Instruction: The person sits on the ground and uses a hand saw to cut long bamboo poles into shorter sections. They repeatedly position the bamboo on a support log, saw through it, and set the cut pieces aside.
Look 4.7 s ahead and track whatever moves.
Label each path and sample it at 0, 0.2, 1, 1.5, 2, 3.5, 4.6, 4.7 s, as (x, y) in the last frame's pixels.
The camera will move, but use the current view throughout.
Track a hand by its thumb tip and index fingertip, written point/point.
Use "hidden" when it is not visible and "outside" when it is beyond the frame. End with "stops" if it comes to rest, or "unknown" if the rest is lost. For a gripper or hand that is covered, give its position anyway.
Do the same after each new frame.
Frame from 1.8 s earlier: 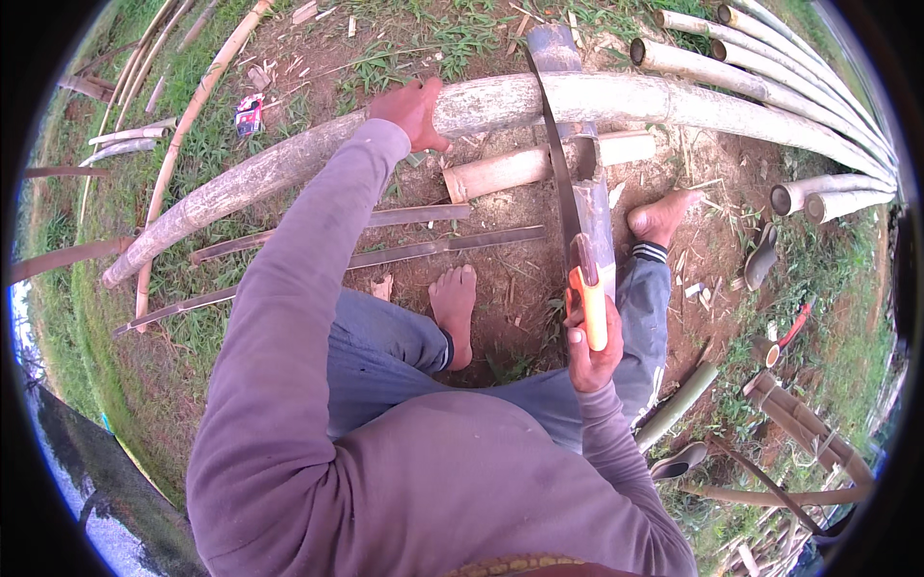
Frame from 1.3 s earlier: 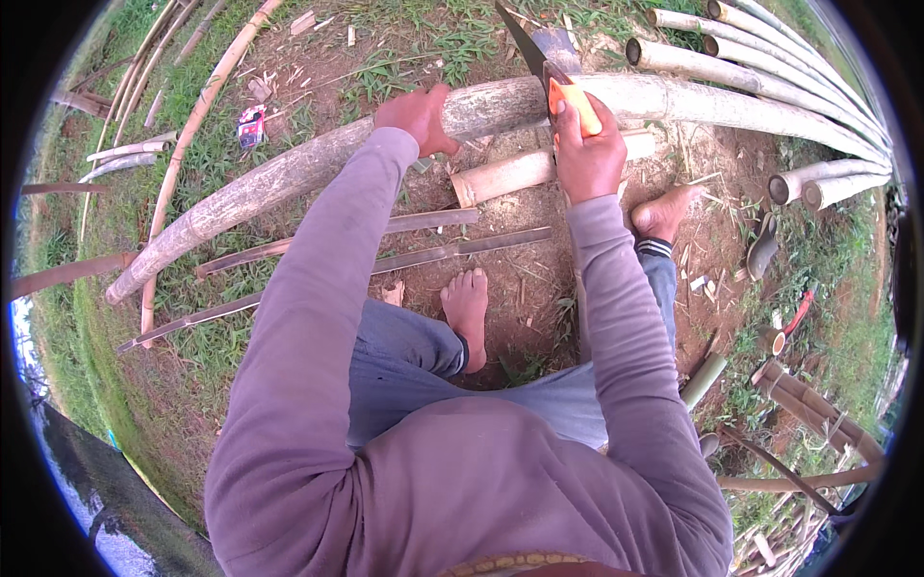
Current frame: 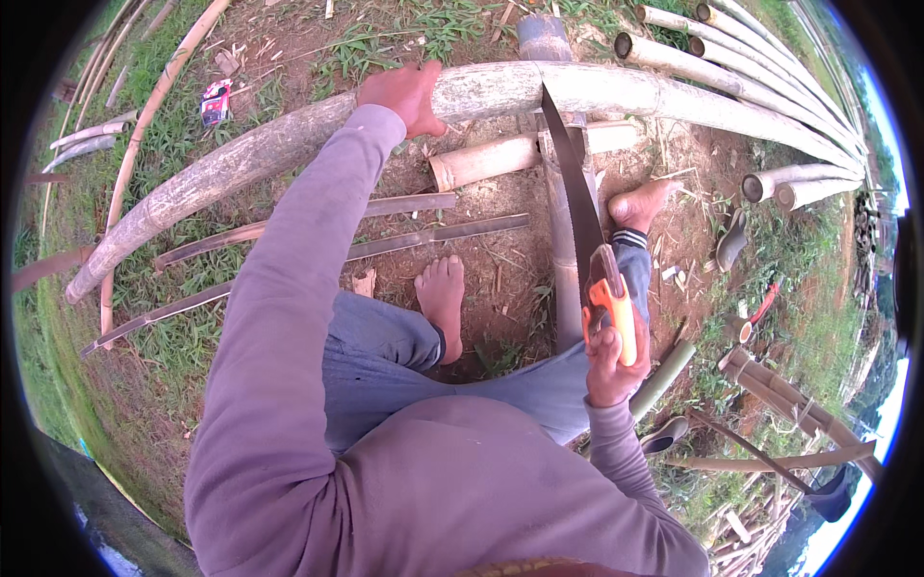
hand saw with orange handle: (589, 238) (563, 90) (573, 212) (571, 203) (564, 178) (554, 135) (595, 205) (590, 192)
long thick mottled bamboo pole: (511, 87) (522, 88) (504, 86) (506, 87) (506, 88) (505, 88) (547, 95) (543, 90)
left hand: (441, 130)/(425, 84) (449, 130)/(440, 79) (434, 129)/(417, 86) (434, 130)/(420, 80) (435, 129)/(421, 79) (434, 130)/(420, 78) (463, 133)/(449, 78) (460, 131)/(446, 76)
right hand: (608, 313)/(621, 287) (586, 141)/(595, 132) (586, 291)/(604, 276) (581, 280)/(590, 274) (578, 256)/(583, 250) (559, 200)/(566, 199) (586, 291)/(605, 267) (587, 276)/(603, 255)

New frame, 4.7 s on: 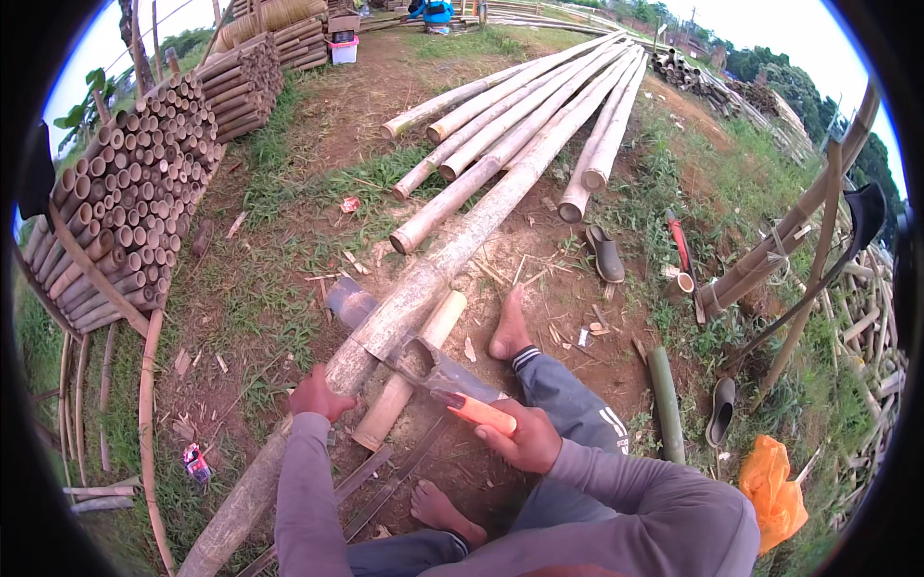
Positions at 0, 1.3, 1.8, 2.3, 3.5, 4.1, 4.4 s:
hand saw with orange handle: (429, 387) (375, 348) (394, 363) (406, 352) (396, 353) (393, 355) (439, 386)
long thick mottled bamboo pole: (378, 332) (364, 349) (368, 364) (380, 360) (379, 354) (373, 360) (374, 367)
left hand: (356, 401)/(321, 373) (362, 398)/(328, 365) (370, 407)/(335, 374) (377, 415)/(343, 384) (363, 414)/(331, 379) (364, 420)/(331, 383) (365, 424)/(332, 385)
right hand: (473, 431)/(477, 408) (405, 379)/(417, 373) (434, 400)/(440, 390) (446, 383)/(445, 379) (424, 385)/(434, 381) (422, 381)/(434, 374) (485, 402)/(493, 388)

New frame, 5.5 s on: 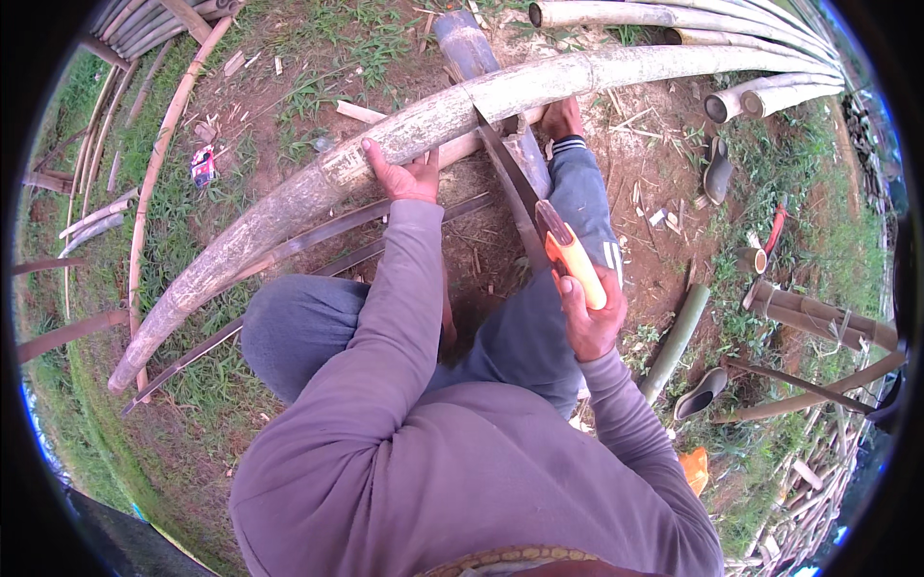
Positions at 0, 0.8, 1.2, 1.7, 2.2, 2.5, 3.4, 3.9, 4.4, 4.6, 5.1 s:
hand saw with orange handle: (531, 205) (483, 118) (496, 157) (499, 160) (481, 130) (508, 179) (492, 170) (497, 162) (486, 147) (487, 132) (645, 86)
long thick mottled bamboo pole: (453, 111) (453, 102) (428, 104) (435, 97) (443, 102) (442, 109) (431, 88) (431, 95) (431, 87) stops
left hand: (361, 141)/(383, 138) (354, 133)/(379, 130) (346, 132)/(384, 132) (411, 132)/(402, 93) (423, 143)/(403, 99) (423, 145)/(408, 95) (407, 116)/(410, 88) (386, 149)/(387, 90) (383, 137)/(387, 84) (387, 138)/(381, 88) (372, 138)/(371, 84)
right hand: (560, 280)/(576, 272) (495, 165)/(510, 168) (494, 220)/(514, 216) (489, 228)/(507, 213) (491, 186)/(514, 182) (519, 236)/(536, 229) (512, 245)/(530, 230) (520, 243)/(539, 228) (512, 223)/(528, 211) (519, 207)/(539, 196) (584, 209)/(597, 171)

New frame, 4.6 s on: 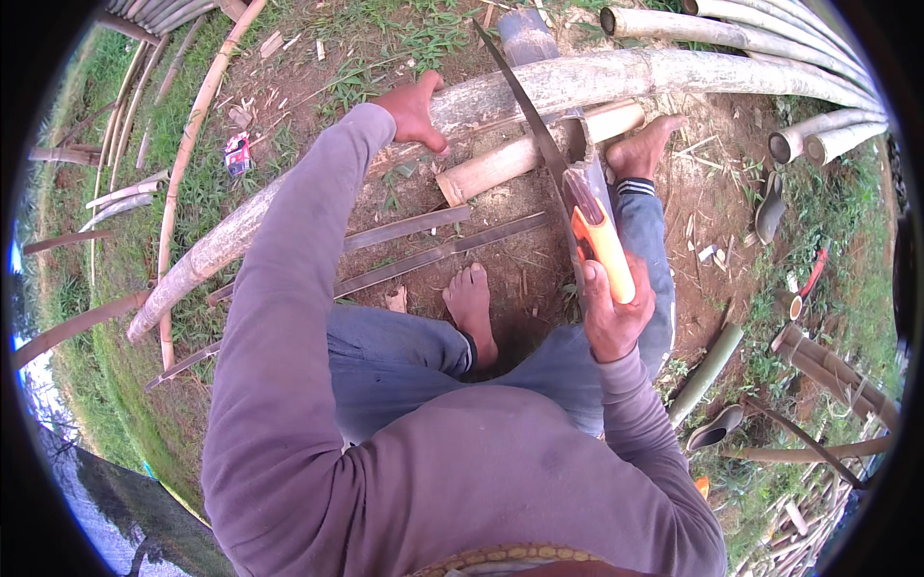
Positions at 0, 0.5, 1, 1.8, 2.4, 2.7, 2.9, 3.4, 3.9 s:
hand saw with orange handle: (559, 170) (753, 192) (586, 151) (543, 121) (532, 117) (523, 107) (527, 112) (523, 102) (515, 80)
long thick mottled bamboo pole: (491, 98) (491, 92) (493, 88) (500, 76) (497, 79) (495, 78) stops
left hand: (443, 150)/(437, 90) (425, 148)/(426, 87) (422, 148)/(429, 90) (436, 131)/(423, 84) stops
right hand: (584, 262)/(605, 249) (664, 326)/(681, 270) (608, 250)/(620, 238) (573, 200)/(595, 167) (571, 200)/(594, 165) (555, 188)/(584, 152) (557, 189)/(586, 154) (549, 180)/(571, 147) (537, 162)/(562, 127)

